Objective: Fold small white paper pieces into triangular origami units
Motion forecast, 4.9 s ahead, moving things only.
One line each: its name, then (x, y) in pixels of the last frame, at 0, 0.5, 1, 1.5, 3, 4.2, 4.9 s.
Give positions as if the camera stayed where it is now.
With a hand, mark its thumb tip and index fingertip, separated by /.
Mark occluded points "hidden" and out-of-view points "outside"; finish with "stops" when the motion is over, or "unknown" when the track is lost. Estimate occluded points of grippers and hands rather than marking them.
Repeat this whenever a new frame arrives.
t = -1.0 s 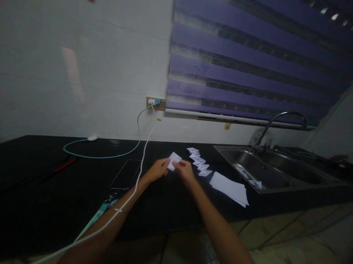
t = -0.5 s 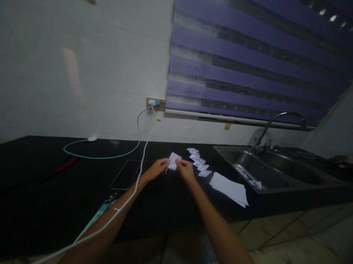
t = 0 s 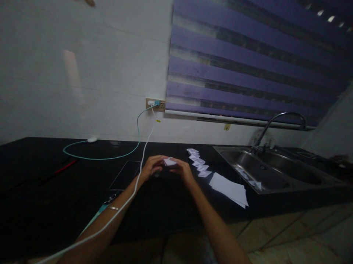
small white folded paper: (170, 162) (172, 170) (172, 169) (173, 169) (168, 169) stops
right hand: (176, 162)/(171, 160) (175, 164)/(173, 161) (175, 163)/(176, 160) (176, 163)/(174, 162) (170, 174)/(164, 170) (169, 174)/(165, 170) (173, 165)/(171, 163)

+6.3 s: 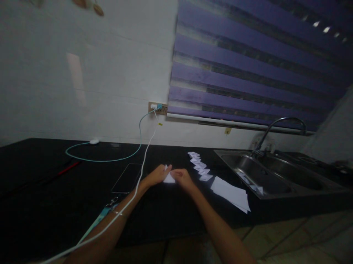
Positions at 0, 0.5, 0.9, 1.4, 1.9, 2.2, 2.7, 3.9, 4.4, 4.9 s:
small white folded paper: (169, 175) (168, 173) (169, 173) (171, 171) (169, 174) (169, 172) (173, 170) (168, 163) (166, 161) (169, 163)
left hand: (174, 167)/(168, 177) (170, 163)/(168, 174) (170, 167)/(173, 168) (169, 162)/(172, 165) (171, 165)/(171, 168) (170, 165)/(169, 168) (173, 169)/(170, 176) (169, 164)/(166, 173) (168, 162)/(166, 171) (170, 164)/(169, 172)
right hand: (171, 173)/(171, 179) (171, 172)/(169, 168) (170, 172)/(169, 171) (174, 169)/(175, 170) (171, 171)/(173, 172) (173, 169)/(174, 169) (175, 166)/(178, 159) (171, 170)/(172, 160) (165, 176)/(169, 161) (171, 168)/(172, 168)

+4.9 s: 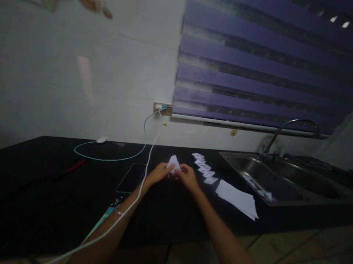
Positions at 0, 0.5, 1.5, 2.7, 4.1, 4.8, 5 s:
small white folded paper: (174, 164) (173, 174) (173, 173) (174, 169) stops
left hand: (174, 166)/(173, 173) (171, 175)/(170, 169) (170, 174)/(172, 172) (173, 170)/(175, 168) (174, 169)/(171, 173) (172, 169)/(171, 178) (171, 168)/(168, 176)
right hand: (176, 169)/(176, 169) (175, 176)/(175, 172) (179, 173)/(177, 173) (179, 171)/(176, 167) (184, 169)/(185, 162) (183, 168)/(181, 173) (182, 167)/(180, 171)

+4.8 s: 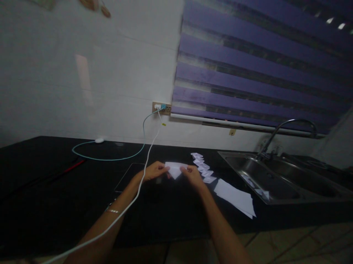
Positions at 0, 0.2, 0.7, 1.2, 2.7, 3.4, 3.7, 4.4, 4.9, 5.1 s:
small white folded paper: (175, 169) (174, 168) (176, 164) (175, 165) (176, 162) (177, 162) (177, 163) (174, 163) stops
left hand: (171, 169)/(170, 178) (170, 167)/(167, 175) (173, 164)/(175, 164) (174, 164)/(176, 165) (173, 163)/(172, 157) (172, 164)/(173, 159) (175, 166)/(175, 162) (175, 166)/(174, 172) (170, 159)/(175, 169) (169, 158)/(173, 169)
right hand: (182, 168)/(179, 173) (181, 167)/(178, 170) (182, 165)/(179, 166) (182, 164)/(179, 165) (182, 164)/(180, 166) (182, 163)/(184, 162) (181, 164)/(183, 164) stops

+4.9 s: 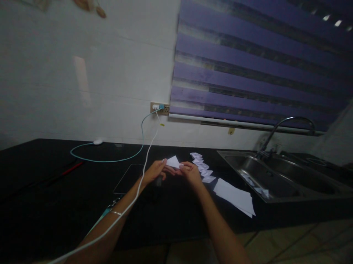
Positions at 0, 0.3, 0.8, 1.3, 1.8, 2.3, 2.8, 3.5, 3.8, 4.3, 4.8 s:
small white folded paper: (173, 162) (172, 161) (168, 160) (166, 167) (170, 164) (168, 160) (171, 161) (171, 168) (173, 175) (172, 181) (173, 180)
left hand: (169, 159)/(174, 169) (167, 159)/(172, 169) (165, 159)/(165, 161) (166, 165)/(165, 166) (172, 170)/(172, 174) (172, 165)/(170, 172) (173, 164)/(171, 170) (171, 167)/(173, 170) (175, 172)/(177, 178) (177, 174)/(177, 180) (175, 170)/(176, 177)
right hand: (180, 166)/(179, 165) (180, 165)/(179, 164) (179, 165)/(175, 165) (172, 176)/(171, 173) (174, 172)/(178, 171) (178, 166)/(176, 167) (176, 168)/(176, 171) (180, 164)/(177, 166) (177, 167)/(176, 170) (175, 170)/(175, 173) (176, 171)/(174, 172)

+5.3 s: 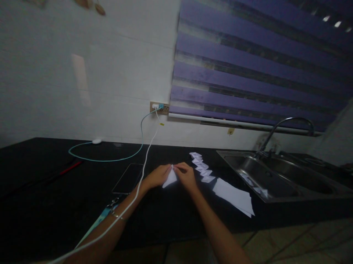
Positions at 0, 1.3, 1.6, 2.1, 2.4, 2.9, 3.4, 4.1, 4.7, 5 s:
small white folded paper: (170, 177) (170, 173) (172, 171) (173, 171) (169, 170) (170, 178) (172, 167) stops

